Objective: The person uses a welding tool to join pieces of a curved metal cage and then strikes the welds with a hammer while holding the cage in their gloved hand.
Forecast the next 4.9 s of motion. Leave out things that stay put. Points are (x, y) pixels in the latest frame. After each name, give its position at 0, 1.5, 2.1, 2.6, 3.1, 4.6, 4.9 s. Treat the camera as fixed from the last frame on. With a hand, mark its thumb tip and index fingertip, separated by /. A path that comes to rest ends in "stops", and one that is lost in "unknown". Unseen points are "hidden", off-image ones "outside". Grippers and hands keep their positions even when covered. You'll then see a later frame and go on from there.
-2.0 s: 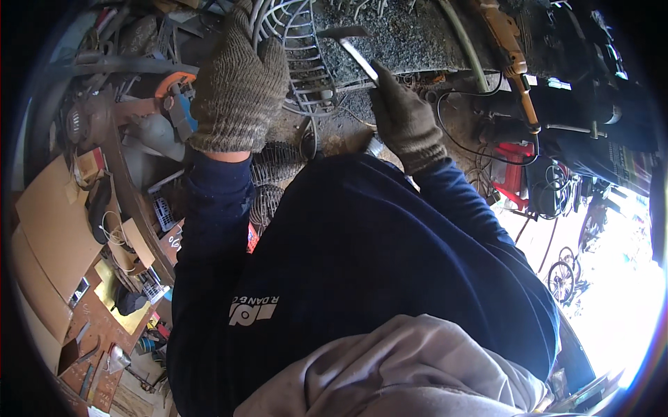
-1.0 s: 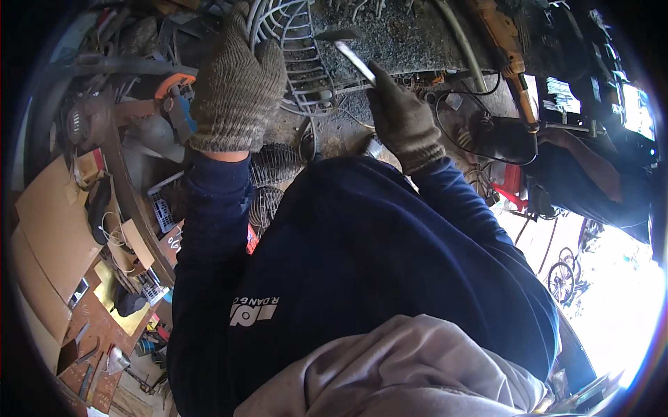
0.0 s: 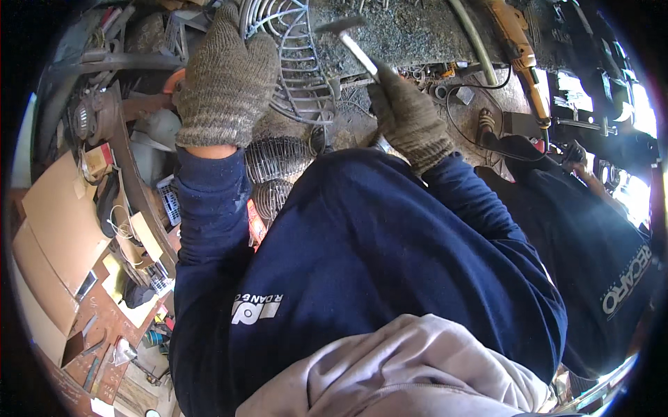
metal chipping hammer: (360, 55) (355, 57) (356, 47) (351, 43) (343, 39) (347, 57) (355, 56)
left hand: (258, 35)/(217, 14) (257, 35)/(223, 23) (286, 26)/(239, 3) (262, 21)/(219, 3) (268, 21)/(233, 1) (264, 46)/(223, 26) (268, 44)/(228, 22)
right hand: (370, 90)/(370, 64) (365, 88)/(365, 61) (365, 79)/(368, 51) (362, 79)/(364, 53) (362, 67)/(365, 46) (364, 84)/(366, 61) (367, 85)/(368, 58)

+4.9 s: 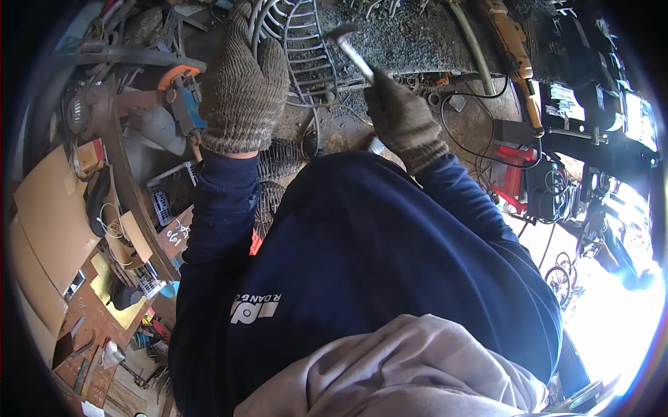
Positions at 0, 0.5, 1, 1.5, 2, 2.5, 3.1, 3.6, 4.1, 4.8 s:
curved metal wire cage: (296, 44) (293, 44) (294, 43) (292, 45) (292, 47) (293, 46) (293, 46) (288, 33) stops
metal chipping hammer: (358, 60) (360, 53) (363, 73) (366, 68) (366, 84) (375, 83) (366, 86) (380, 78) (369, 70) (361, 77)
left hand: (275, 44)/(235, 19) (274, 41)/(241, 11) (275, 44)/(234, 18) (275, 46)/(250, 12) (279, 51)/(248, 16) (279, 49)/(241, 19) (284, 48)/(246, 14) (273, 38)/(233, 9) (277, 32)/outside (277, 38)/(240, 3)
right hand: (369, 90)/(371, 63) (369, 87)/(372, 59) (380, 105)/(381, 80) (377, 101)/(380, 79) (383, 113)/(384, 90) (383, 112)/(385, 88) (382, 110)/(383, 89) (391, 110)/(391, 92) (377, 98)/(379, 76) (379, 102)/(377, 76)

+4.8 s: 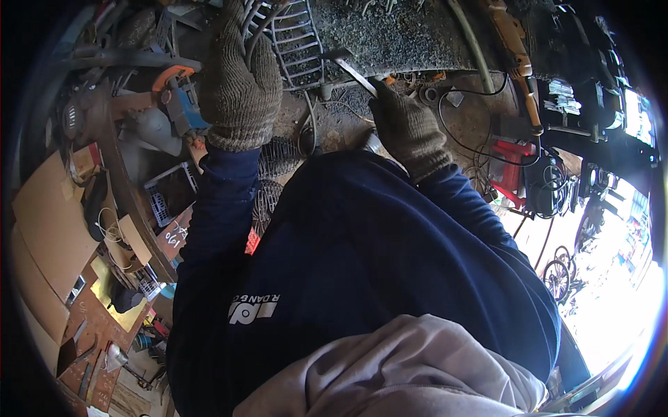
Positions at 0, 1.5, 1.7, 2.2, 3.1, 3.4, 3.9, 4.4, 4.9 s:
curved metal wire cage: (284, 33) (282, 36) (284, 37) (286, 35) (286, 38) (288, 37) (288, 38) (285, 41) (248, 41)
metal chipping hammer: (357, 77) (355, 78) (362, 74) (366, 69) (362, 84) (356, 84) (369, 82) (360, 85) (385, 82)
left hand: (270, 40)/(230, 5) (274, 38)/(235, 2) (277, 40)/(242, 2) (276, 37)/outside (273, 39)/(238, 1) (275, 40)/(240, 1) (277, 36)/outside (279, 44)/(232, 8) (225, 68)/(186, 54)
right hand: (376, 102)/(373, 76) (380, 111)/(377, 87) (377, 103)/(376, 77) (381, 99)/(382, 73) (382, 113)/(383, 88) (378, 110)/(375, 83) (384, 116)/(383, 86) (382, 114)/(383, 90) (395, 110)/(398, 93)

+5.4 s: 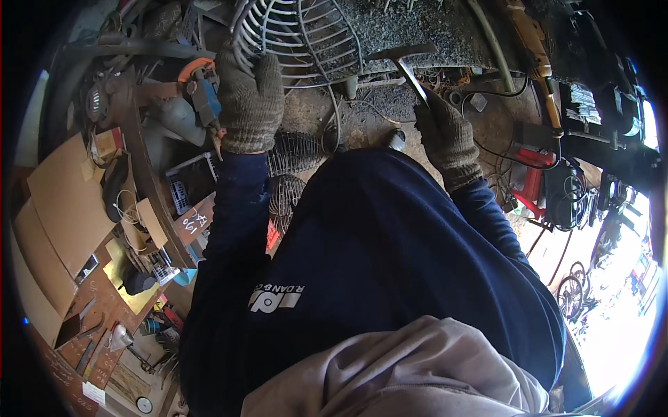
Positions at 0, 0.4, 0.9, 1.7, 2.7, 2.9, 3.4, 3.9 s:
metal chipping hammer: (411, 78) (374, 76) (360, 75) (345, 52) (350, 34) (344, 35) (343, 42) (342, 33)
left hand: (278, 57)/(247, 42) (283, 56)/(240, 36) (277, 55)/(238, 33) (279, 52)/(238, 30) (278, 54)/(240, 29) (277, 54)/(239, 30) (277, 52)/(240, 25) (281, 57)/(247, 35)
right hand: (418, 107)/(420, 92) (393, 104)/(391, 74) (387, 101)/(382, 76) (367, 84)/(364, 53) (374, 69)/(369, 38) stops

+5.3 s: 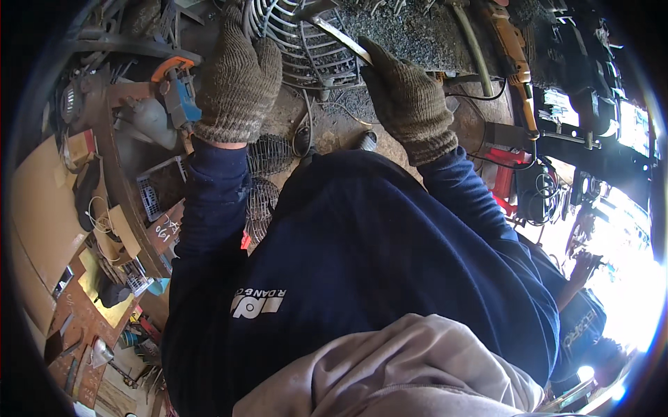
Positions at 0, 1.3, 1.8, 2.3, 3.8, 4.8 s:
curved metal wire cage: (300, 36) (302, 34) (283, 30) (266, 29) (290, 46) (310, 51)
metal chipping hammer: (341, 38) (350, 14) (390, 28) (425, 74) (420, 74) (369, 16)
left hand: (270, 43)/(233, 8) (275, 42)/(238, 12) (249, 67)/(222, 46) (245, 78)/(239, 56) (240, 40)/(247, 21) (244, 30)/outside
right hand: (366, 73)/(363, 47) (366, 53)/(368, 30) (397, 63)/(400, 45) (423, 101)/(422, 92) (424, 101)/(424, 86) (390, 58)/(390, 24)

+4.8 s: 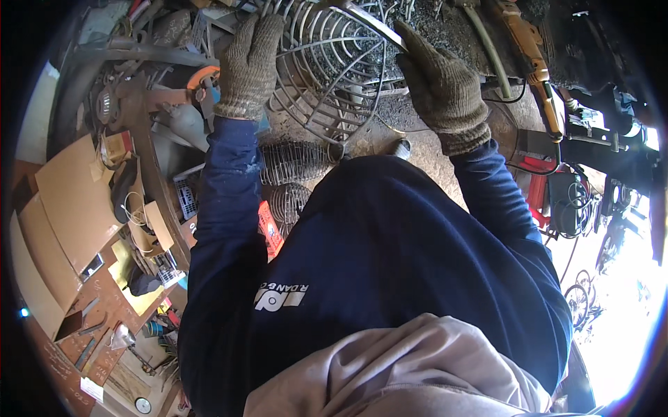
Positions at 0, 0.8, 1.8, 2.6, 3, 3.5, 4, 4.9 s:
curved metal wire cage: (327, 60) (337, 66) (339, 64) (342, 56) (345, 55) (343, 58) (345, 56) (336, 56)
metal chipping hammer: (374, 23) (374, 42) (412, 39) (367, 24) (370, 33) (380, 15) (391, 43) (425, 60)
left hand: (264, 44)/(278, 15) (264, 37)/(284, 16) (273, 39)/(294, 12) (274, 25)/(294, 5) (293, 15)/outside (275, 24)/(295, 3) (274, 25)/(297, 4) (283, 35)/(285, 14)
right hand: (399, 63)/(394, 29) (407, 74)/(399, 45) (431, 75)/(427, 59) (405, 41)/(390, 17) (409, 42)/(394, 22) (415, 42)/(402, 21) (426, 58)/(416, 34) (438, 90)/(438, 70)

